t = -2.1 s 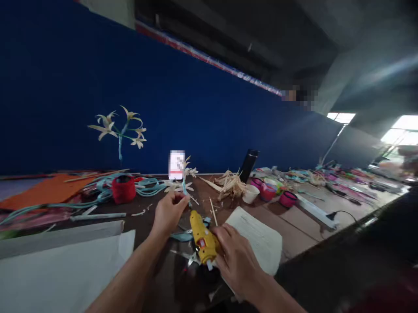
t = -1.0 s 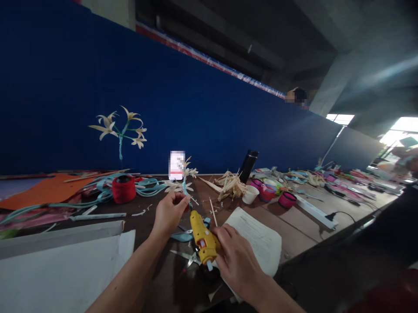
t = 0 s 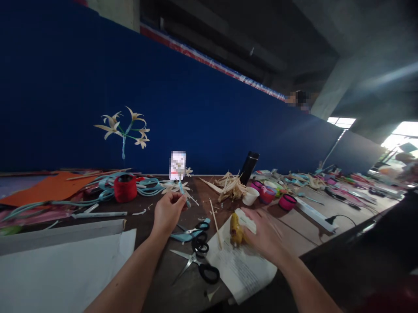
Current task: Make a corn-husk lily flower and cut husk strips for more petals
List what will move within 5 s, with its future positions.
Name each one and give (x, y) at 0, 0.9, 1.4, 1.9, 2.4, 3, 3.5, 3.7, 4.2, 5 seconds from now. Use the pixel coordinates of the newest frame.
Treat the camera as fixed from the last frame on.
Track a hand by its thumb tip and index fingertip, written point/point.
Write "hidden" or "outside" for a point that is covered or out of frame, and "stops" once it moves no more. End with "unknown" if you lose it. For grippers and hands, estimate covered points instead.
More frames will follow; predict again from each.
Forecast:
corn-husk lily sprig with blue stem: (181, 184) (181, 185) (182, 185) (185, 182) (186, 182) (185, 182) (186, 182) (185, 182) (189, 181) (185, 179)
right hand: (245, 226)/(240, 211) (190, 213)/(189, 206) (192, 209)/(189, 208) (190, 207)/(192, 208) (186, 204)/(189, 208) (192, 211)/(189, 209) (188, 210)/(187, 207) (186, 216)/(190, 205) (190, 207)/(187, 208) (186, 210)/(184, 203)

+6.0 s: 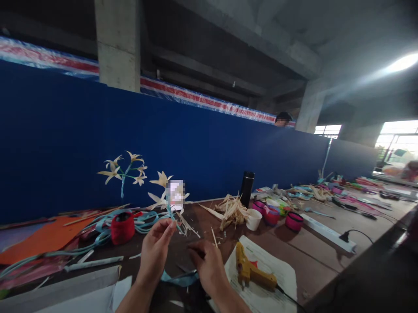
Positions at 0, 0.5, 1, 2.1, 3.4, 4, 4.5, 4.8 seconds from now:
corn-husk lily sprig with blue stem: (168, 201) (169, 195) (163, 199) (196, 195) (206, 195) stops
left hand: (175, 224)/(173, 224) (173, 220)/(172, 215) (170, 210)/(166, 207) (200, 209)/(196, 211) (202, 200)/(199, 199) (203, 202)/(200, 203) (198, 206)/(199, 207) (197, 207)/(200, 205)
right hand: (192, 252)/(187, 248) (193, 242)/(188, 241) (190, 245)/(187, 246) (198, 220)/(192, 215) (206, 221)/(203, 228) (207, 221)/(203, 227) stops

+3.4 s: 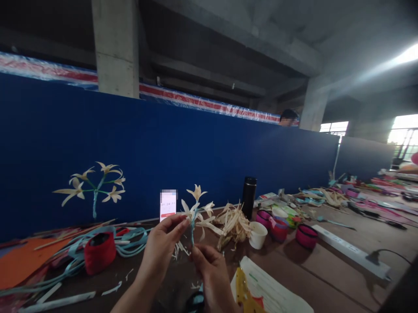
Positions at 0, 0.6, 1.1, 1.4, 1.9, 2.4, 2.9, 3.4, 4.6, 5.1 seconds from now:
corn-husk lily sprig with blue stem: (195, 213) (194, 214) (193, 215) (192, 216) (191, 216) (192, 215) (205, 210) (207, 212) (203, 213) (202, 212)
left hand: (189, 221)/(187, 217) (189, 224)/(186, 224) (185, 228)/(185, 229) (183, 229)/(186, 227) (181, 229)/(186, 228) (181, 229)/(185, 228) (185, 227)/(186, 223) (193, 231)/(195, 228) (203, 234)/(203, 235) (203, 235)/(203, 236)
right hand: (193, 249)/(190, 257) (193, 249)/(190, 257) (193, 250)/(190, 253) (193, 250)/(190, 253) (194, 251)/(190, 253) (193, 251)/(189, 251) (203, 244)/(199, 239) (205, 242)/(202, 240) stops

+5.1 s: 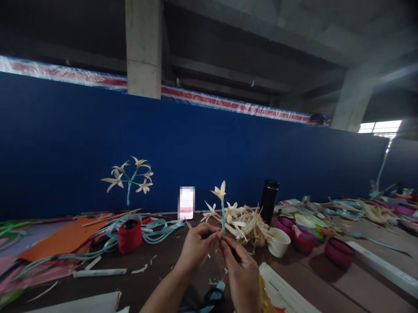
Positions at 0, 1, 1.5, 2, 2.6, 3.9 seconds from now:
corn-husk lily sprig with blue stem: (223, 211) (212, 209) (212, 207) (209, 207) (208, 208) (208, 211)
left hand: (224, 234)/(223, 235) (212, 224)/(212, 227) (212, 224)/(212, 226) (210, 218)/(209, 216) (210, 218)/(210, 222) (210, 220)/(210, 224)
right hand: (224, 242)/(222, 238) (220, 246)/(217, 239) (221, 245)/(217, 244) (219, 246)/(215, 246) (217, 248)/(215, 244) (224, 245)/(222, 237)

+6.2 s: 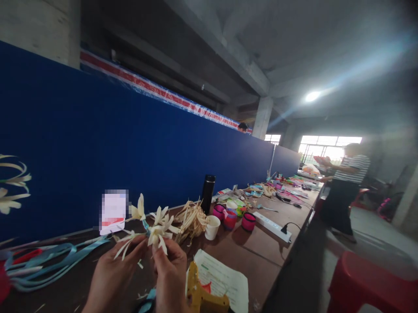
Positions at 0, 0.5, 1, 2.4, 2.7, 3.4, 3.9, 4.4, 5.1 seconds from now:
corn-husk lily sprig with blue stem: (148, 228) (148, 230) (148, 230) (141, 223) (135, 225) (131, 220) (139, 220) (139, 224) (138, 235)
left hand: (153, 243)/(147, 240) (151, 240)/(148, 239) (151, 240)/(148, 240) (143, 234)/(142, 236) (138, 232)/(136, 235) (134, 231)/(136, 229) (139, 230)/(141, 224) (139, 230)/(137, 228) (139, 243)/(138, 243)
right hand: (157, 242)/(149, 247) (156, 242)/(153, 244) (153, 243)/(153, 243) (160, 240)/(158, 236) (159, 241)/(154, 240) (143, 254)/(140, 252) (144, 251)/(142, 252) (145, 257)/(145, 248) (218, 310)/(199, 286)

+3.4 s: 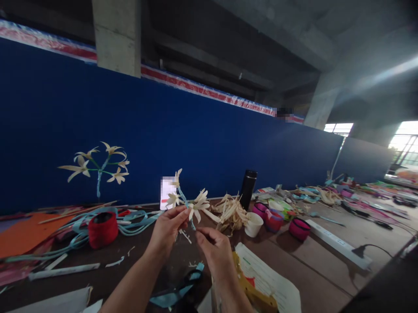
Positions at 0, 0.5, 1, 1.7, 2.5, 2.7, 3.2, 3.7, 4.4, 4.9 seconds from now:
yellow hot glue gun: (248, 289) (248, 289) (248, 289) (239, 282) (249, 258) (266, 291) (197, 291) (189, 281) stops
corn-husk lily sprig with blue stem: (187, 202) (192, 203) (193, 206) (195, 215) (158, 233) (156, 236) (157, 235) (160, 235) stops
left hand: (191, 211)/(190, 210) (195, 211)/(194, 207) (195, 211)/(193, 210) (196, 222)/(194, 222) (160, 239)/(157, 238) (159, 239)/(155, 238) (160, 242)/(160, 240) (163, 245)/(163, 237) stops
right hand: (197, 232)/(194, 230) (197, 230)/(194, 230) (199, 235)/(197, 228) (265, 309)/(243, 277) (255, 269)/(256, 240) (256, 289)/(253, 263) (202, 306)/(202, 308) (196, 295)/(195, 298) (193, 294)/(192, 295) (195, 294)/(197, 298)

